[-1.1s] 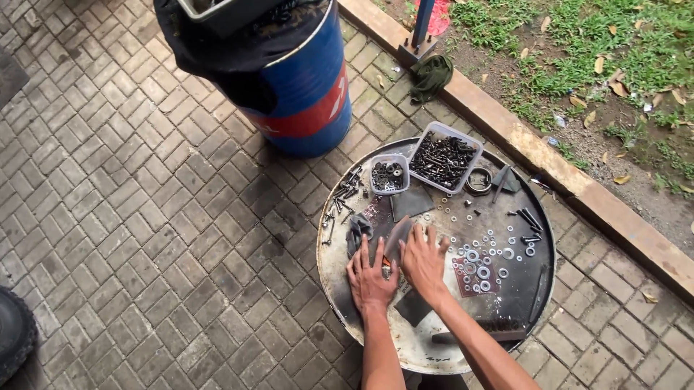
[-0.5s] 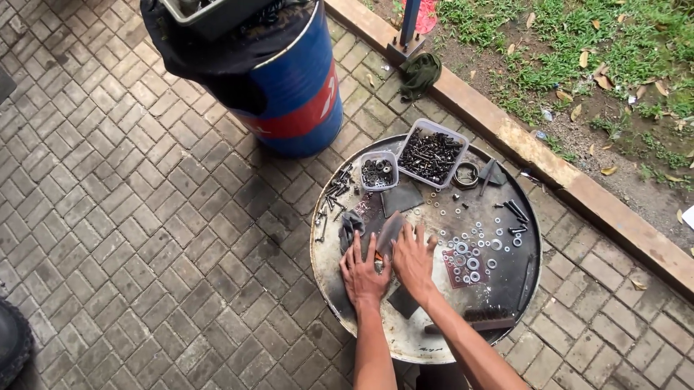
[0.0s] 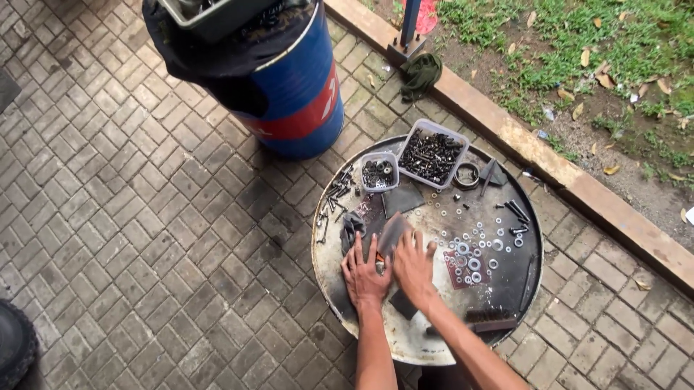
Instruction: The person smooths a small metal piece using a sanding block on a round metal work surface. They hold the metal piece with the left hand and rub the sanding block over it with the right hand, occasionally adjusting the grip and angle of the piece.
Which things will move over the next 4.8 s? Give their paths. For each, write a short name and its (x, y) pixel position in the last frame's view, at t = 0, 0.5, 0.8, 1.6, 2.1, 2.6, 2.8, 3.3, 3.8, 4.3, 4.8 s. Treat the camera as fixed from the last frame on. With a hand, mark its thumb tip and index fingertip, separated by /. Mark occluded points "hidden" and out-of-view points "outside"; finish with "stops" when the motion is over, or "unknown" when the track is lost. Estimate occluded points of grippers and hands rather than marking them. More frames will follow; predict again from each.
dark grey rag: (351, 227) (351, 227) (351, 227) (351, 227) (351, 227) (386, 291) (417, 301) (429, 328) (429, 356) (458, 359) (449, 376)
curled grey and reddish sandpaper: (391, 233) (393, 237) (388, 242) (385, 272) (459, 377) stops
small metal piece: hidden hidden hidden hidden (494, 313) (474, 298) (457, 295) hidden hidden hidden hidden
left hand: (387, 257)/(374, 236) (381, 260)/(374, 237) (387, 259)/(376, 237) (389, 262)/(373, 238) (366, 263)/(366, 247) (383, 292)/(378, 291) (405, 299)/(392, 294) (426, 322)/(416, 319) (414, 332)/(422, 331) (435, 357)/(436, 351) (439, 373)/(448, 355)
right hand: (388, 251)/(400, 245) (379, 265)/(395, 262) (391, 250)/(404, 244) (404, 248)/(410, 248) (481, 305)/(479, 305) (466, 292)/(468, 292) (446, 291)/(445, 288) (444, 330)/(439, 327) (433, 350)/(439, 351) (456, 363)/(463, 366) (452, 383)/(452, 383)

